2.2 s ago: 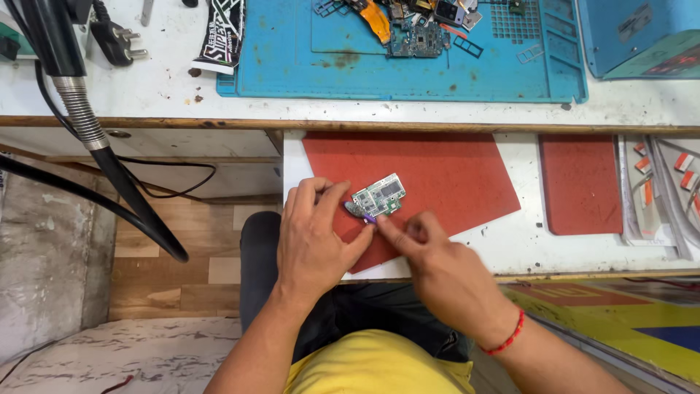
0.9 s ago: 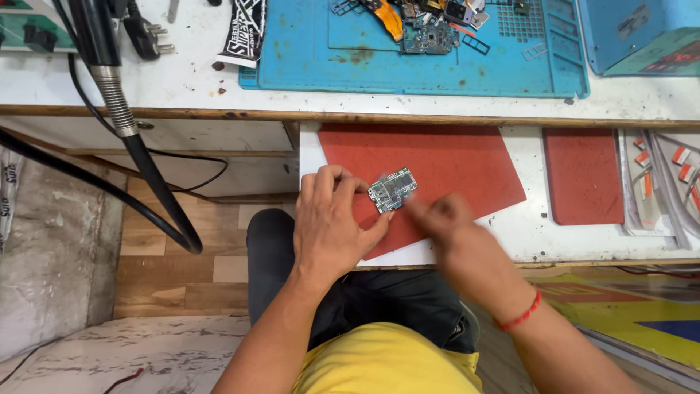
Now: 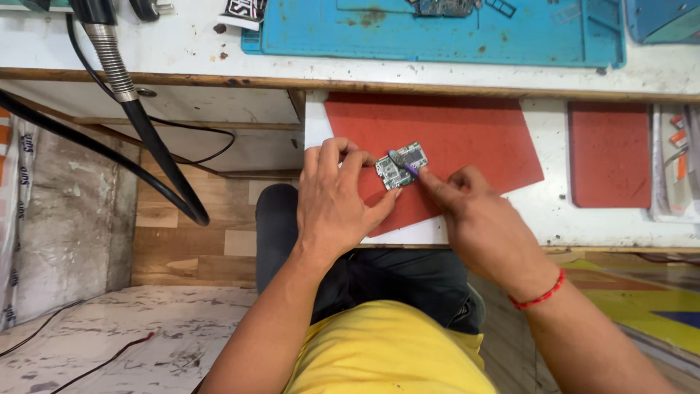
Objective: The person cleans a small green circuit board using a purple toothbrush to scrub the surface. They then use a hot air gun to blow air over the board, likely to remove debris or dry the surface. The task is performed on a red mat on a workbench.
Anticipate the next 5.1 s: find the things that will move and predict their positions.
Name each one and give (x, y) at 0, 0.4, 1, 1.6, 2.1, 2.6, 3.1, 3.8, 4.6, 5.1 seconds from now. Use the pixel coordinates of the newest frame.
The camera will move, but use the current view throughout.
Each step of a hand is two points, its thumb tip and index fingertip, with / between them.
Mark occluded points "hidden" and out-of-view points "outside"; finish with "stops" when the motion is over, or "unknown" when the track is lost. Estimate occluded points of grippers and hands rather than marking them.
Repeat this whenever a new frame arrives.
purple toothbrush: (407, 166) (417, 173) (412, 149) (403, 176) (411, 165) (410, 160) (404, 149) (398, 168) (420, 171) (399, 180)
left hand: (392, 194)/(372, 165) (394, 193)/(372, 166) (397, 198)/(370, 154) (393, 195)/(378, 150) (402, 183)/(379, 144) (395, 185)/(363, 165) (396, 193)/(367, 161) (393, 192)/(371, 164) stops
right hand: (454, 209)/(424, 175) (458, 219)/(433, 181) (454, 186)/(427, 150) (445, 216)/(421, 179) (463, 211)/(424, 168) (452, 203)/(426, 162) (448, 192)/(416, 156) (449, 214)/(412, 172) (471, 220)/(437, 174) (447, 230)/(408, 188)

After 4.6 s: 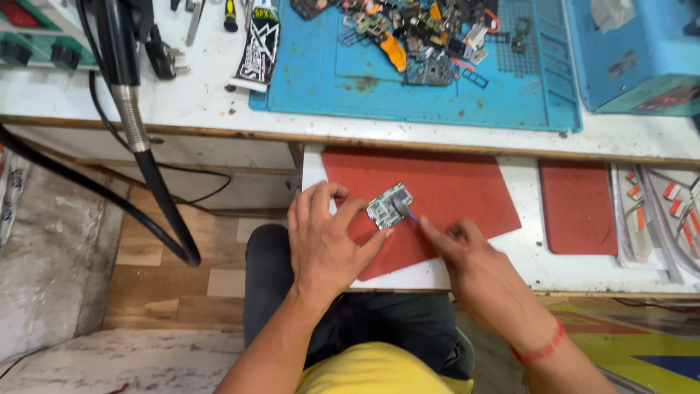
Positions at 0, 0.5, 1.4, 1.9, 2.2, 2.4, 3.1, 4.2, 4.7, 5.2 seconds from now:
purple toothbrush: (408, 212) (389, 221) (384, 221) (393, 188) (412, 185) (405, 196) (406, 186) (410, 185) (410, 185) (385, 218)
right hand: (456, 259)/(424, 216) (434, 269)/(397, 229) (437, 265)/(400, 224) (440, 228)/(409, 196) (444, 237)/(417, 201) (442, 233)/(417, 199) (439, 226)/(416, 193) (446, 227)/(425, 190) (446, 234)/(424, 192) (426, 259)/(399, 224)

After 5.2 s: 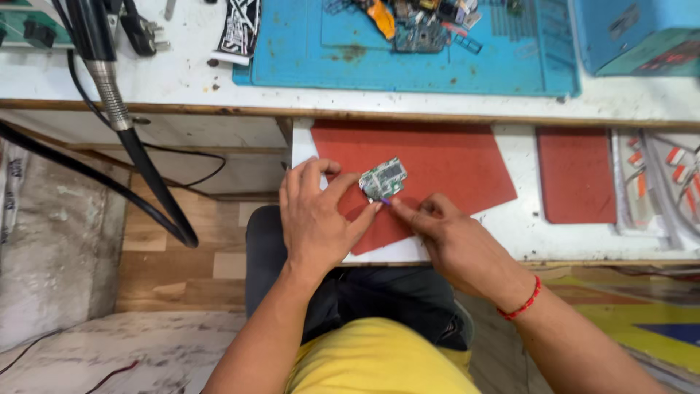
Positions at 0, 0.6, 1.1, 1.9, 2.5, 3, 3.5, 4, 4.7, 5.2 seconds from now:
purple toothbrush: (380, 197) (400, 164) (402, 161) (381, 183) (392, 189) (384, 181) (373, 178) (395, 160) (387, 166) (374, 189)
left hand: (374, 207)/(355, 180) (376, 205)/(357, 180) (378, 202)/(357, 178) (380, 199)/(359, 169) (380, 202)/(357, 172) (379, 197)/(361, 164) (376, 203)/(352, 181) (373, 205)/(351, 186) (368, 211)/(345, 185) (365, 211)/(345, 188)
right hand: (421, 238)/(394, 203) (440, 197)/(414, 166) (443, 205)/(414, 168) (425, 216)/(393, 184) (443, 226)/(410, 196) (431, 224)/(397, 185) (421, 223)/(390, 188) (430, 196)/(408, 165) (427, 208)/(399, 171) (416, 226)/(385, 193)

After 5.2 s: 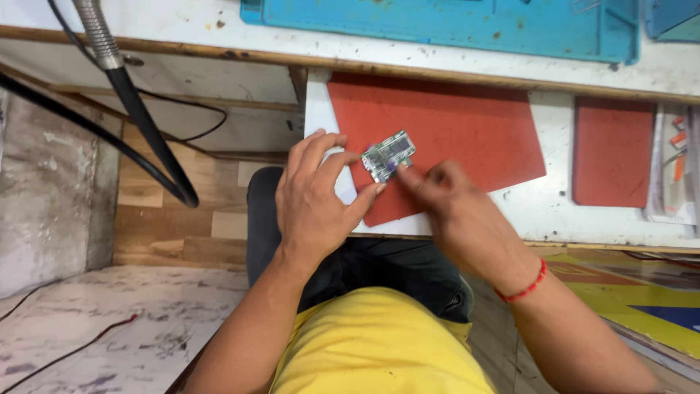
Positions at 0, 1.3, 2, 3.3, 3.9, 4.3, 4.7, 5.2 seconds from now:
purple toothbrush: (388, 165) (405, 171) (390, 153) (380, 164) (416, 140) (391, 146) (380, 160) (391, 149)
right hand: (432, 208)/(400, 170) (437, 209)/(414, 173) (445, 193)/(410, 153) (427, 205)/(394, 166) (448, 179)/(428, 142) (435, 188)/(405, 147) (421, 199)/(392, 166) (437, 196)/(406, 156)

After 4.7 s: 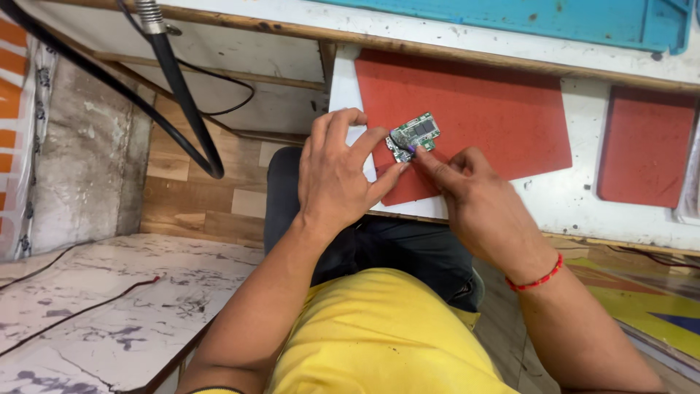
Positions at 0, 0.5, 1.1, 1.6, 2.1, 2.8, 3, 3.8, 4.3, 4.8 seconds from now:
purple toothbrush: (407, 146) (418, 135) (406, 156) (412, 158) (402, 150) (402, 149) (410, 142) (412, 143) (418, 149) (434, 130)
right hand: (444, 188)/(418, 153) (461, 186)/(434, 144) (443, 201)/(417, 165) (453, 195)/(423, 158) (446, 195)/(419, 157) (449, 193)/(417, 152) (458, 189)/(424, 146) (461, 192)/(425, 148) (464, 198)/(434, 153) (478, 183)/(449, 133)

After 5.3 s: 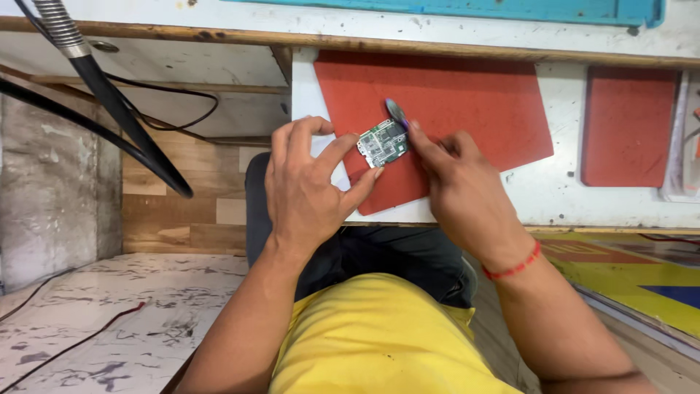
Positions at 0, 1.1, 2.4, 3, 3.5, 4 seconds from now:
purple toothbrush: (400, 117) (373, 147) (374, 146) (395, 129) (393, 147) (387, 138)
right hand: (432, 164)/(411, 125) (415, 194)/(386, 155) (417, 194)/(386, 152) (431, 171)/(406, 130) (438, 190)/(410, 147) (434, 185)/(403, 144)

